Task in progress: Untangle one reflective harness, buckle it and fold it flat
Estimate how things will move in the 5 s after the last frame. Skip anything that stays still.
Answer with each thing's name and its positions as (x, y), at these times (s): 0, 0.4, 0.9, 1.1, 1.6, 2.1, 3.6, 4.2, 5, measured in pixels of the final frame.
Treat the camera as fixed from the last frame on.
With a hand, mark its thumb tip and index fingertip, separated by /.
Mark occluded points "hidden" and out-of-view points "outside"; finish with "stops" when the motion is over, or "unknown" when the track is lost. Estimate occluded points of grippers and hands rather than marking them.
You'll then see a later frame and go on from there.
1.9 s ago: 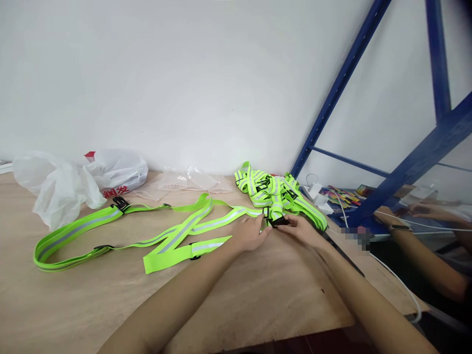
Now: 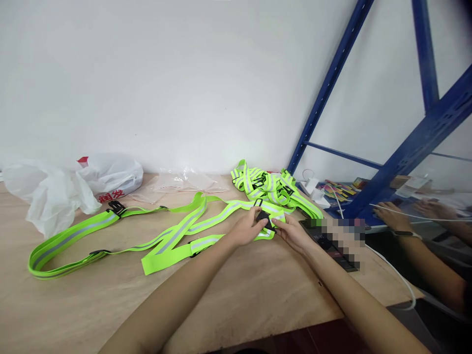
left hand: (267, 221)/(264, 209) (258, 214)/(256, 207) (261, 218)/(262, 209) (264, 224)/(265, 217) (262, 228)/(264, 225) (267, 231)/(268, 228) unknown
right hand: (271, 218)/(267, 211) (272, 214)/(276, 204) (268, 212)/(266, 207) (270, 211)/(271, 206) (279, 216)/(283, 208) (284, 219)/(294, 224) (263, 230)/(256, 218) (280, 220)/(271, 208) (269, 212)/(274, 216)

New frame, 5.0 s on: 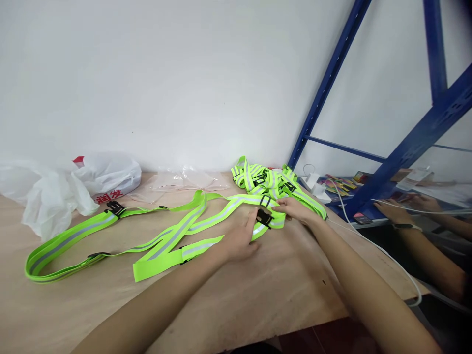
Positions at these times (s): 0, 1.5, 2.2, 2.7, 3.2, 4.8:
neon green reflective harness: (181, 228) (190, 234) (212, 226) (213, 227) (213, 221) (157, 252)
left hand: (259, 244)/(258, 208) (265, 253)/(259, 227) (265, 253)/(260, 228) (264, 253)/(260, 229) (238, 242)/(250, 236) (29, 317)/(61, 289)
right hand: (271, 209)/(276, 212) (283, 190)/(282, 182) (279, 185)/(272, 169) (272, 190)/(266, 183) (260, 202)/(255, 194) (272, 252)/(273, 251)

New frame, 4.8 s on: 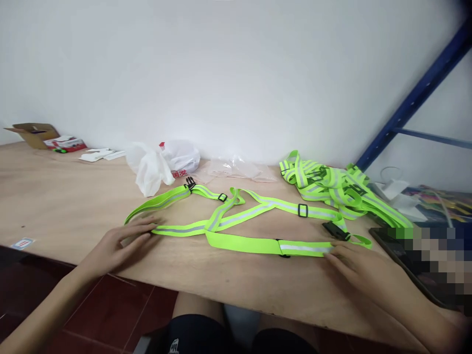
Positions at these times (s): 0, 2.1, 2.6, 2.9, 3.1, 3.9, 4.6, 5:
neon green reflective harness: (215, 222) (267, 163) (263, 148) (257, 159) (257, 163) (251, 169) (277, 168) (243, 201)
left hand: (147, 238)/(158, 228) (82, 72)/(106, 86) (120, 87)/(129, 79) (126, 95)/(132, 81) (134, 106)/(138, 93) (154, 112)/(160, 104) (148, 100)/(142, 94) (202, 171)/(200, 174)
right hand: (326, 254)/(325, 254) outside outside/(449, 150) (453, 165)/(423, 155) (442, 165)/(415, 156) unknown

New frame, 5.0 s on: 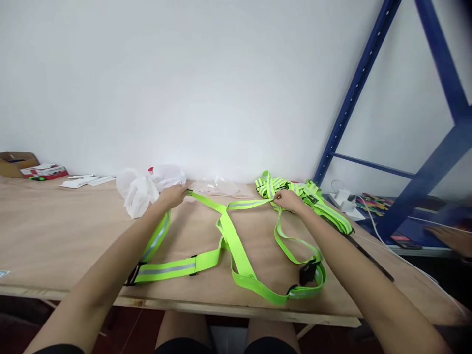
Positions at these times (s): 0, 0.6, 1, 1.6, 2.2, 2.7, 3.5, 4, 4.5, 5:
neon green reflective harness: (224, 214) (223, 215) (220, 219) (222, 218) (222, 220) (223, 218) (215, 217) stops
left hand: (188, 190)/(187, 193) (207, 228)/(198, 238) (201, 265)/(193, 269) unknown
right hand: (277, 201)/(275, 201) (272, 229)/(267, 223) (271, 260)/(274, 270) (283, 257)/(290, 264) (350, 273)/(357, 280) (331, 266)/(347, 273) (345, 262)/(348, 268) (348, 251)/(339, 243) (337, 240)/(339, 235) (311, 254)/(303, 252)

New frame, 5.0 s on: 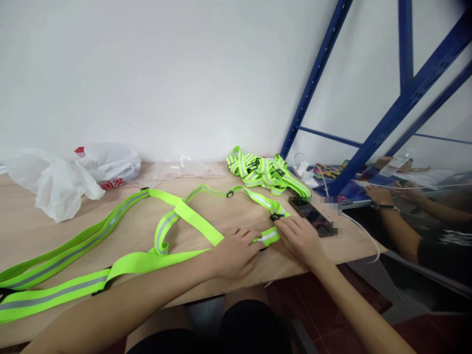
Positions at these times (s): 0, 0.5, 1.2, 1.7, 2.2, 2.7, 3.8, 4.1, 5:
neon green reflective harness: (181, 208) (178, 210) (176, 211) (174, 206) (177, 200) (178, 197) (184, 196) stops
left hand: (257, 259)/(265, 249) (246, 268)/(256, 254) (236, 297)/(243, 273) (158, 273)/(163, 275) (165, 278)/(172, 262) (165, 280)/(173, 262) (166, 277)/(174, 261) (168, 276)/(176, 251) (199, 204)/(198, 191)
right hand: (280, 225)/(273, 224) (276, 233)/(272, 234) (211, 216)/(203, 213) (169, 229)/(153, 239) (175, 220)/(167, 225) (181, 213)/(178, 220) (194, 202)/(190, 203) (191, 192)/(192, 195) (207, 189)/(205, 187)

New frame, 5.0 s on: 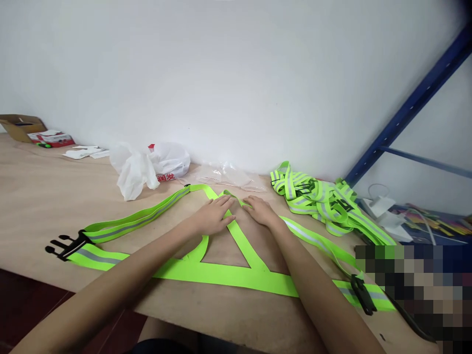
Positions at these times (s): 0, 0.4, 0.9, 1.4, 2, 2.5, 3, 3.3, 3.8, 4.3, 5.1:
neon green reflective harness: (221, 205) (222, 211) (222, 207) (223, 208) (224, 210) (225, 208) (223, 205) (214, 211) (220, 210) (221, 209) (223, 214)
left hand: (234, 218)/(236, 204) (237, 227)/(235, 210) (237, 230)/(234, 209) (237, 232)/(234, 210) (234, 237)/(235, 212) (234, 238)/(235, 212) (237, 235)/(234, 206) (192, 202)/(195, 176) (91, 240)/(82, 242) (71, 230)/(68, 238) (217, 268)/(211, 276)
right hand: (245, 203)/(242, 200) (255, 201)/(257, 195) (238, 203)/(235, 197) (237, 206)/(241, 195) (241, 194)/(245, 190) (241, 196)/(248, 189) (234, 202)/(239, 190) (215, 228)/(210, 210) (190, 301)/(173, 284) (192, 306)/(174, 282) (194, 342)/(180, 326)

